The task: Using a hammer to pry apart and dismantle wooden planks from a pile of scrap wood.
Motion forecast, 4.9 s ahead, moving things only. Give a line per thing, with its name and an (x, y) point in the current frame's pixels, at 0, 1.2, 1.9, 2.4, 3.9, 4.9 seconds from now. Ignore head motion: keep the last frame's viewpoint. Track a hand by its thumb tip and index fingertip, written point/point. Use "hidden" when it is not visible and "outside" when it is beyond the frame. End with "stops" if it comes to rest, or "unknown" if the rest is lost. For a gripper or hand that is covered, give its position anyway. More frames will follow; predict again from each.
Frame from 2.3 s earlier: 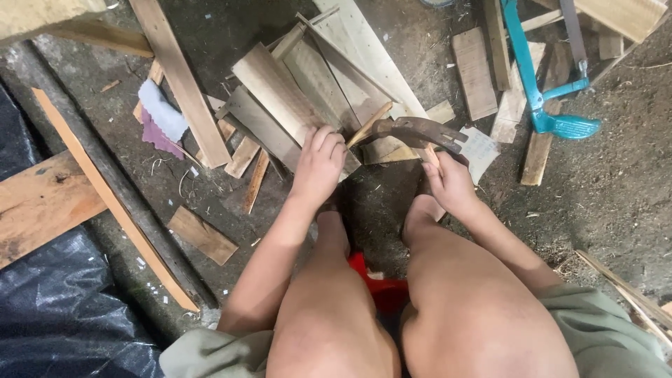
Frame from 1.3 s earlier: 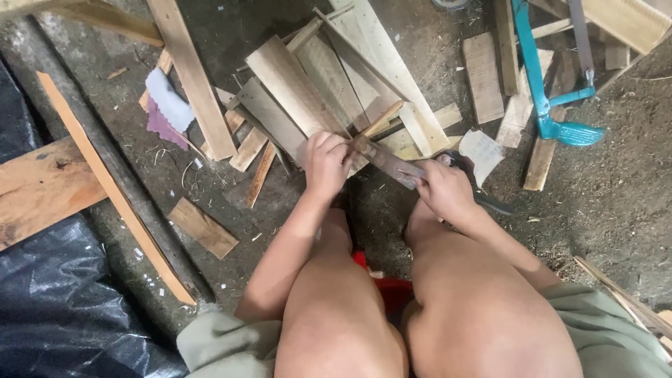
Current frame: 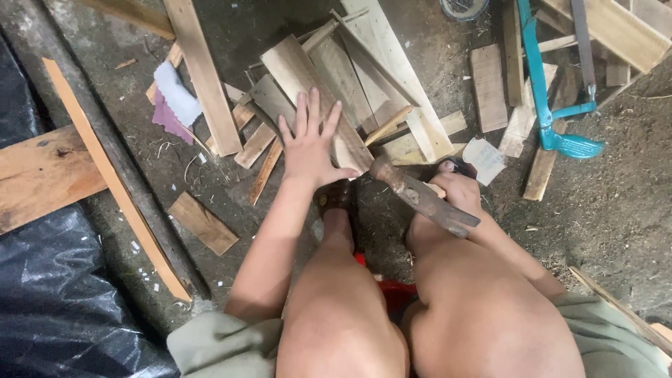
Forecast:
claw hammer: (425, 197) (486, 135) (499, 151) (508, 160) stops
left hand: (356, 175)/(339, 102) (390, 190)/(399, 140) (393, 185)/(386, 150) (374, 163)/(371, 155) (372, 154)/(371, 151) (374, 159)/(367, 157)
right hand: (426, 192)/(429, 184) (478, 166)/(475, 170) (490, 179)/(489, 185) (496, 183)/(494, 191) (499, 190)/(496, 194) (497, 190)/(494, 195)

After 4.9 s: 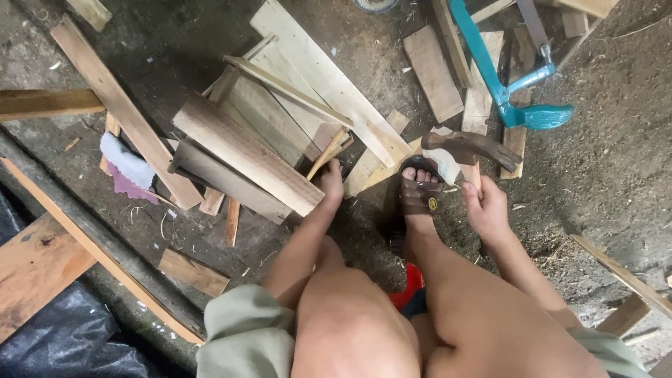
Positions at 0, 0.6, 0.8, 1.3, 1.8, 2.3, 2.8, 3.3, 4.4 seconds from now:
claw hammer: (471, 150) (472, 148) (474, 148) (469, 146) (447, 149) (456, 150) (454, 151) (457, 149) (360, 194)
left hand: (346, 167)/(337, 168) (345, 181)/(339, 182) (345, 182)/(344, 183) (310, 213)/(312, 203) (299, 187)/(300, 175) (302, 182)/(304, 178) (304, 180)/(304, 178) (304, 182)/(305, 180) (309, 190)/(276, 167)
right hand: (468, 185)/(466, 191) (468, 183)/(463, 194) (472, 182)/(467, 194) (463, 181)/(453, 188) (450, 183)/(443, 192) (457, 185)/(450, 196) (455, 185)/(449, 196) (459, 183)/(451, 194) (373, 202)/(378, 195)

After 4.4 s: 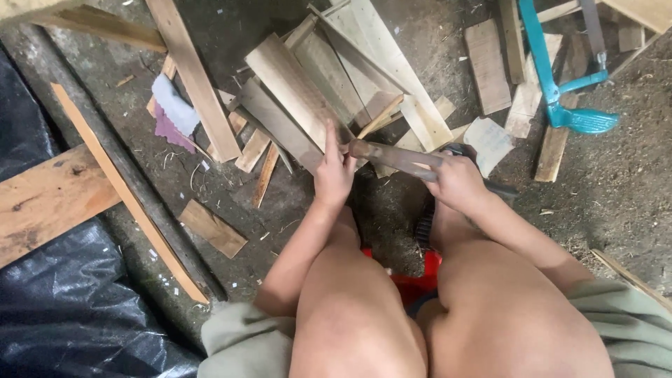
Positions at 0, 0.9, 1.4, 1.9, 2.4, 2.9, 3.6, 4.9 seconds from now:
claw hammer: (404, 162) (413, 148) (418, 148) (422, 145) (424, 145) stops
left hand: (353, 154)/(328, 124) (354, 151)/(327, 124) (359, 175)/(330, 110) (358, 170)/(326, 108) (351, 171)/(338, 123) (345, 167)/(339, 134) (348, 168)/(348, 146) (351, 165)/(352, 151)
right hand: (417, 170)/(421, 166) (422, 166)/(431, 162) (423, 163)/(432, 165) (427, 159)/(438, 164) (430, 164)/(438, 167) (428, 164)/(434, 167) (435, 169)/(436, 168) (434, 169)/(434, 167)

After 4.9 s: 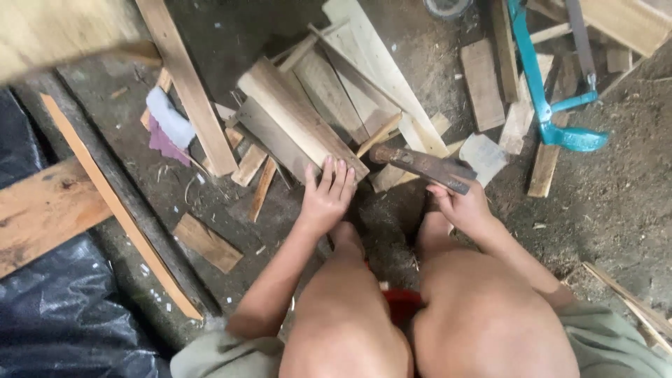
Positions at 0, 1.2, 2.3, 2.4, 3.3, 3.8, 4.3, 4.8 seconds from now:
claw hammer: (424, 168) (425, 154) (412, 170) (408, 178) (464, 185) (443, 166) (428, 172) (407, 183)
left hand: (352, 184)/(354, 170) (346, 189)/(355, 176) (358, 191)/(348, 172) (356, 185)/(345, 160) (357, 195)/(321, 133) (349, 170)/(349, 159) (357, 163)/(356, 161) (353, 163)/(354, 163)
right hand: (434, 188)/(433, 185) (435, 176)/(432, 170) (421, 182)/(427, 178) (422, 188)/(427, 182) (466, 191)/(463, 181) (440, 193)/(440, 187) (433, 190)/(439, 189) (425, 192)/(424, 178)

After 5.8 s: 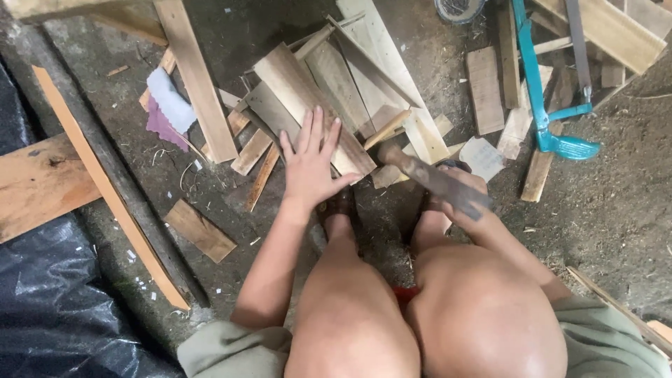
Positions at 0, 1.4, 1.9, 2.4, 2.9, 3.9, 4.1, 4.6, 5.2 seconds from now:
claw hammer: (434, 181) (453, 160) (431, 148) (431, 151) (434, 153) (432, 152) (432, 152) (434, 152) (398, 176)
left hand: (363, 177)/(340, 119) (354, 155)/(352, 137) (353, 147)/(353, 145) (355, 153)/(355, 153) (361, 153)/(360, 150) (356, 149)/(356, 150) stops
right hand: (435, 200)/(437, 181) (449, 179)/(449, 177) (433, 176)/(435, 166) (434, 179)/(434, 172) (435, 180)/(436, 171) (435, 179)/(438, 172) (435, 179)/(438, 172) (436, 179)/(437, 172) (415, 184)/(416, 172)

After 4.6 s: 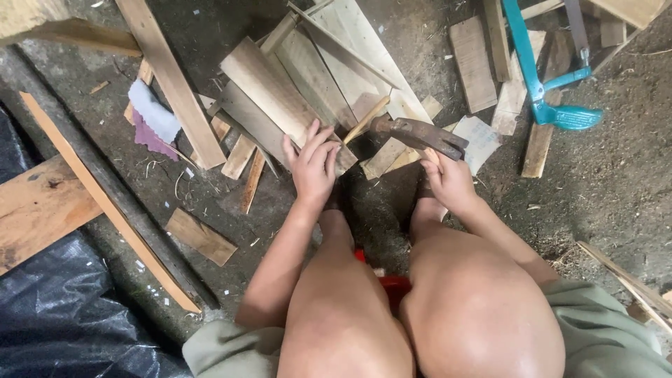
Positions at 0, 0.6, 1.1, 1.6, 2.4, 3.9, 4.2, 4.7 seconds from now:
claw hammer: (422, 136) (386, 165) (397, 165) (388, 168) (399, 167) (398, 153) (421, 176) (445, 148)
left hand: (339, 145)/(339, 147) (336, 147)/(336, 147) (337, 149)/(337, 146) (339, 152)/(337, 147) (349, 160)/(330, 137) (352, 178)/(316, 119) (354, 174)/(316, 118) (350, 158)/(322, 125)
right hand: (427, 164)/(428, 156) (404, 171)/(404, 159) (406, 173)/(410, 166) (410, 179)/(407, 162) (415, 178)/(414, 163) (407, 171)/(415, 166) (408, 175)/(411, 163) (433, 159)/(429, 155)

